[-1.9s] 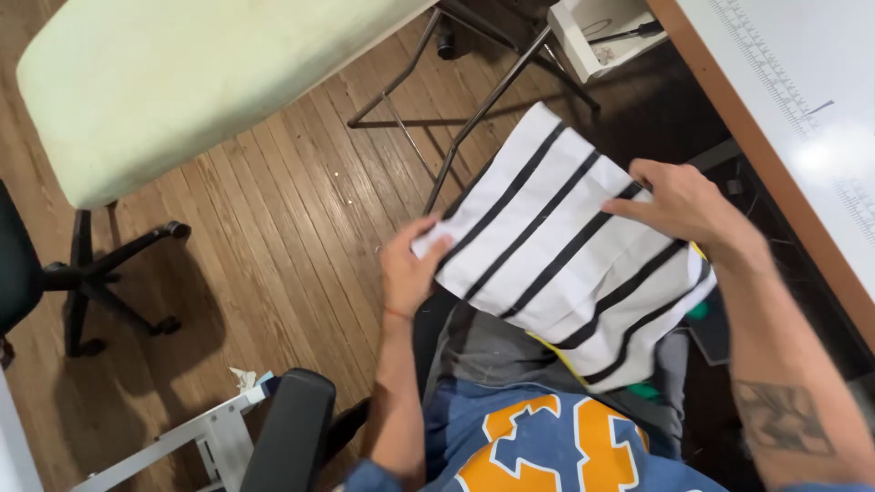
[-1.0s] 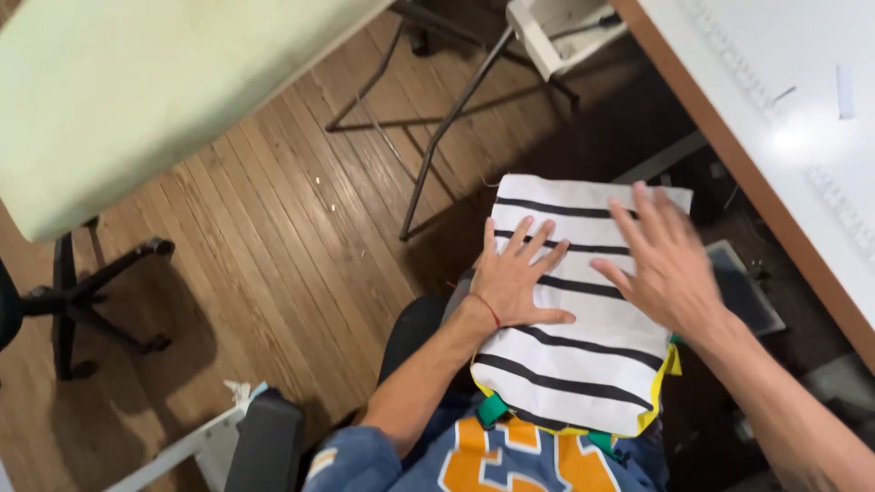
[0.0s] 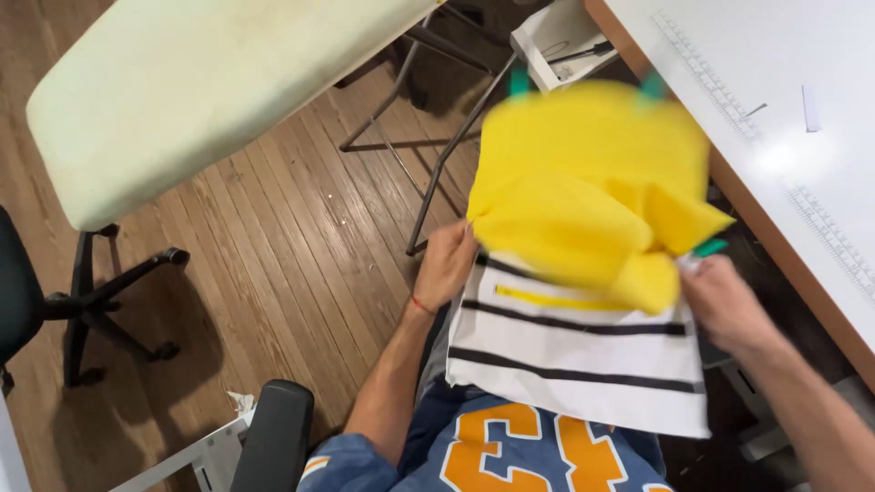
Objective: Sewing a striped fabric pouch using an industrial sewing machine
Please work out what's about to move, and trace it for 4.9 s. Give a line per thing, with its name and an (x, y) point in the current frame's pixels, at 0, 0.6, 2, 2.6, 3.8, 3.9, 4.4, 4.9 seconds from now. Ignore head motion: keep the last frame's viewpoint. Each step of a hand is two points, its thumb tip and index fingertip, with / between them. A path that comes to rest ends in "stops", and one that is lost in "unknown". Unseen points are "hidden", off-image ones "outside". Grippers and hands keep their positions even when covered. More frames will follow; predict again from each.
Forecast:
striped fabric pouch with yellow lining: (585, 260) (564, 281) (569, 316) (561, 314) (583, 327) (620, 338) (589, 334) (574, 359)
left hand: (478, 225)/(490, 249) (539, 296)/(524, 260) (517, 276)/(518, 282) (594, 343)/(584, 300) (561, 329)/(560, 299) (571, 320)/(558, 306) (534, 376)/(550, 385) (576, 465)/(587, 473)
right hand: (666, 262)/(664, 294) (593, 305)/(591, 272) (621, 328)/(642, 305) (674, 286)/(613, 269) (698, 358)/(706, 321) (742, 443)/(730, 399) (637, 470)/(591, 411) (593, 423)/(593, 437)

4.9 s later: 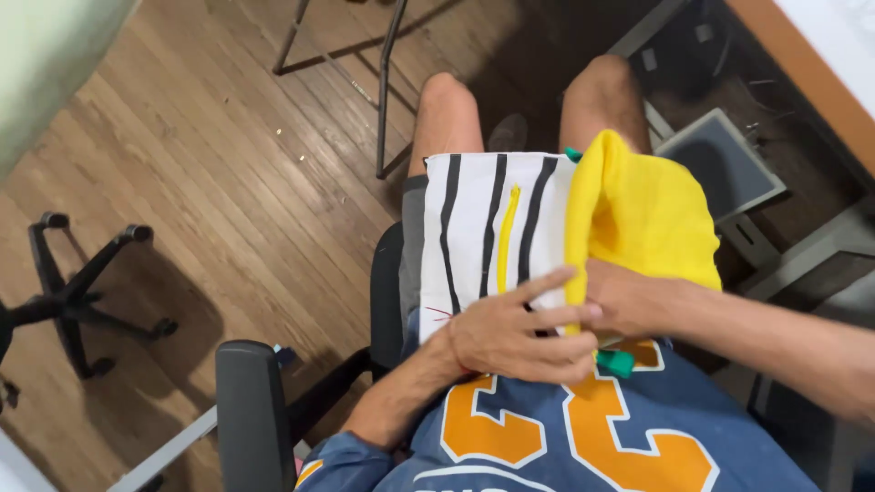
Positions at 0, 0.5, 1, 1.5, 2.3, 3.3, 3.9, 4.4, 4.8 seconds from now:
striped fabric pouch with yellow lining: (561, 239) (537, 229) (537, 178) (532, 162) (510, 153) (541, 129) (537, 136) (539, 124) (530, 117)
left hand: (577, 350)/(590, 355) (606, 363)/(607, 360) (479, 193)/(502, 180) (560, 322)/(550, 254) (442, 145)/(447, 131) (420, 167)/(432, 147) (430, 156)/(427, 159) (465, 157)/(448, 147) (469, 141)/(461, 134)
right hand: (591, 302)/(594, 316) (541, 262)/(543, 254) (514, 234)/(518, 204) (494, 167)/(502, 148) (522, 204)/(513, 193) (672, 145)/(668, 158) (674, 126)/(664, 128) (475, 143)/(476, 126) (488, 113)/(499, 124)

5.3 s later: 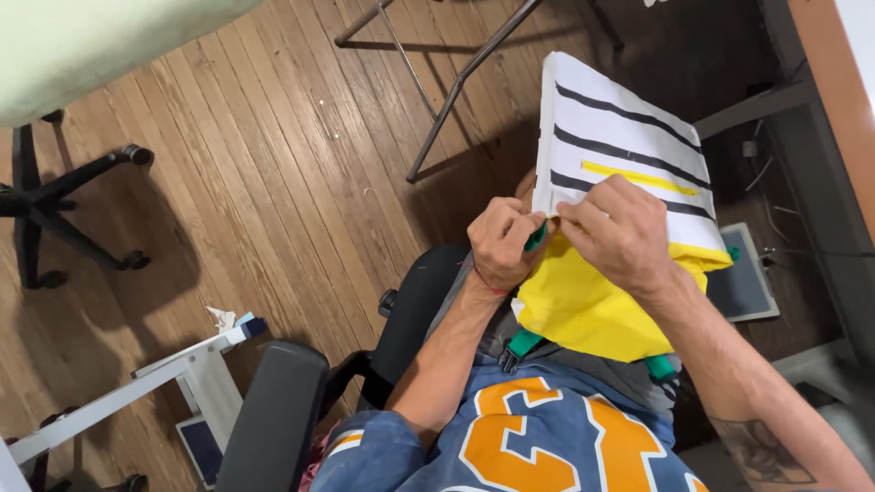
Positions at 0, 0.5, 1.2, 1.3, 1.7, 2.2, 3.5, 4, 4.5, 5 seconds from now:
striped fabric pouch with yellow lining: (618, 205) (601, 222) (601, 231) (596, 228) (596, 229) (609, 233) (606, 234) (730, 262) outside (831, 367)
left hand: (540, 213)/(540, 221) (506, 222)/(509, 215) (533, 209)/(530, 213) (532, 213)/(527, 215) (518, 214)/(522, 213) (602, 214)/(600, 213) (595, 232)/(611, 218) (809, 259)/(822, 255) outside (830, 335)/outside
right hand: (554, 214)/(572, 215) (582, 220)/(583, 219) (593, 234)/(612, 214) (594, 239)/(596, 215) (648, 204)/(633, 208) (662, 227)/(677, 242) (705, 259)/(708, 240) (822, 271)/outside outside outside

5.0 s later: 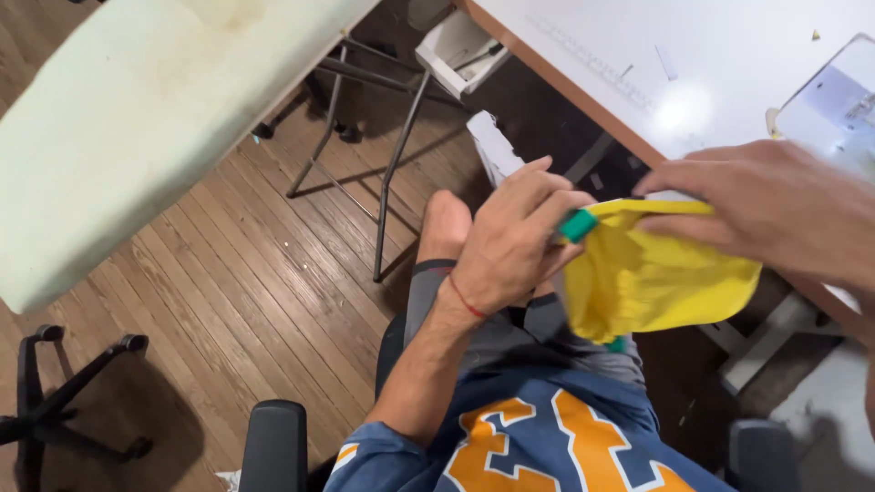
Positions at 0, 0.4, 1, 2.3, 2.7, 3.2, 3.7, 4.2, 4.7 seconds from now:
striped fabric pouch with yellow lining: (615, 253) (601, 272) (574, 277) (525, 281) (516, 281) (505, 273) (502, 268) (508, 266) (520, 269)
left hand: (586, 229)/(588, 202) (576, 274)/(579, 238) (568, 265)/(575, 234) (573, 318)/(587, 306) (567, 321)/(592, 288) (583, 296)/(575, 280) (590, 309)/(584, 300) (579, 305)/(578, 306) (570, 305)/(569, 309)
right hand: (647, 237)/(647, 204) (663, 241)/(649, 214) (620, 255)/(602, 225) (596, 303)/(597, 297) (596, 302)/(617, 304) (599, 287)/(586, 272) (599, 303)/(596, 301) (596, 314)/(597, 302) (588, 318)/(594, 284)

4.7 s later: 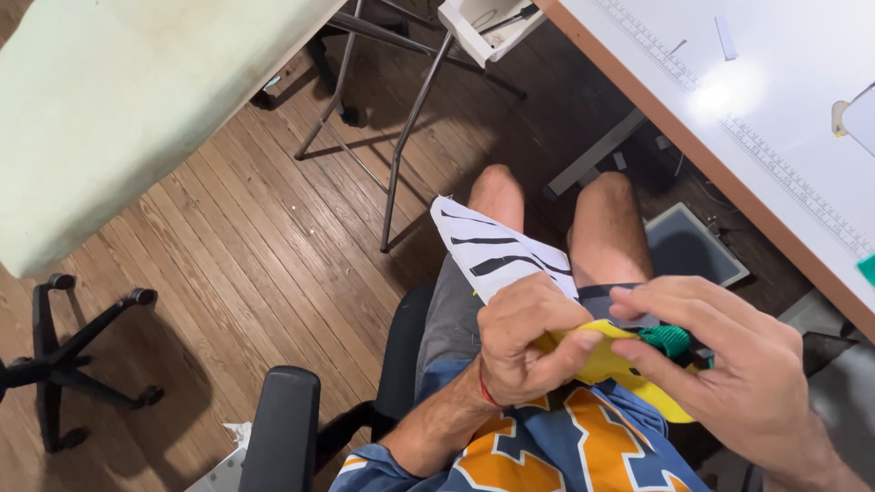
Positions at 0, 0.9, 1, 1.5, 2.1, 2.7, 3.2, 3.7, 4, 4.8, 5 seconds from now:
striped fabric pouch with yellow lining: (540, 280) (586, 310) (599, 303) (558, 261) (543, 276) (592, 271) (587, 258) (571, 253) (563, 250) (547, 231) (540, 222)
left hand: (594, 327)/(591, 329) (539, 248)/(543, 236) (543, 244)/(553, 232) (514, 283)/(521, 267) (478, 288)/(490, 279) (474, 219)/(501, 209) (614, 305)/(614, 281) (580, 306)/(584, 291) (575, 304)/(579, 294) (536, 281)/(546, 271) (535, 277)/(549, 278)
right hand: (611, 341)/(622, 305) (663, 269)/(660, 252) (629, 340)/(679, 229) (626, 311)/(621, 275) (617, 321)/(668, 250) (689, 289)/(707, 251) (653, 325)/(653, 314) (610, 310)/(602, 295) (603, 312)/(591, 295) (625, 267)/(613, 269) (569, 306)/(586, 251)

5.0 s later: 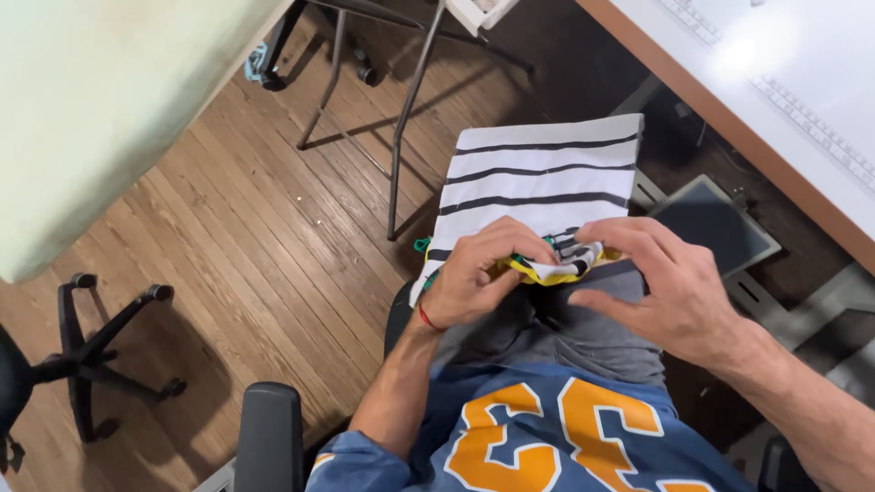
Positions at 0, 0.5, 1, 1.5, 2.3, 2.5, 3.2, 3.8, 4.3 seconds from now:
striped fabric pouch with yellow lining: (536, 205) (543, 216) (552, 223) (547, 227) (557, 247) (564, 260) (558, 349) (553, 439) outside
left hand: (530, 266)/(548, 266) (553, 273)/(541, 273) (554, 282)/(559, 275) (545, 290)/(542, 270) (537, 288)/(539, 283) (552, 301)/(553, 302) (531, 383)/(538, 381) (506, 461)/(519, 444) outside
right hand: (571, 295)/(589, 234) (566, 282)/(565, 268) (583, 294)/(575, 276) (569, 283)/(568, 275) (552, 290)/(555, 288) (563, 302)/(570, 287) (540, 366)/(544, 364) (547, 428)/(549, 434) outside

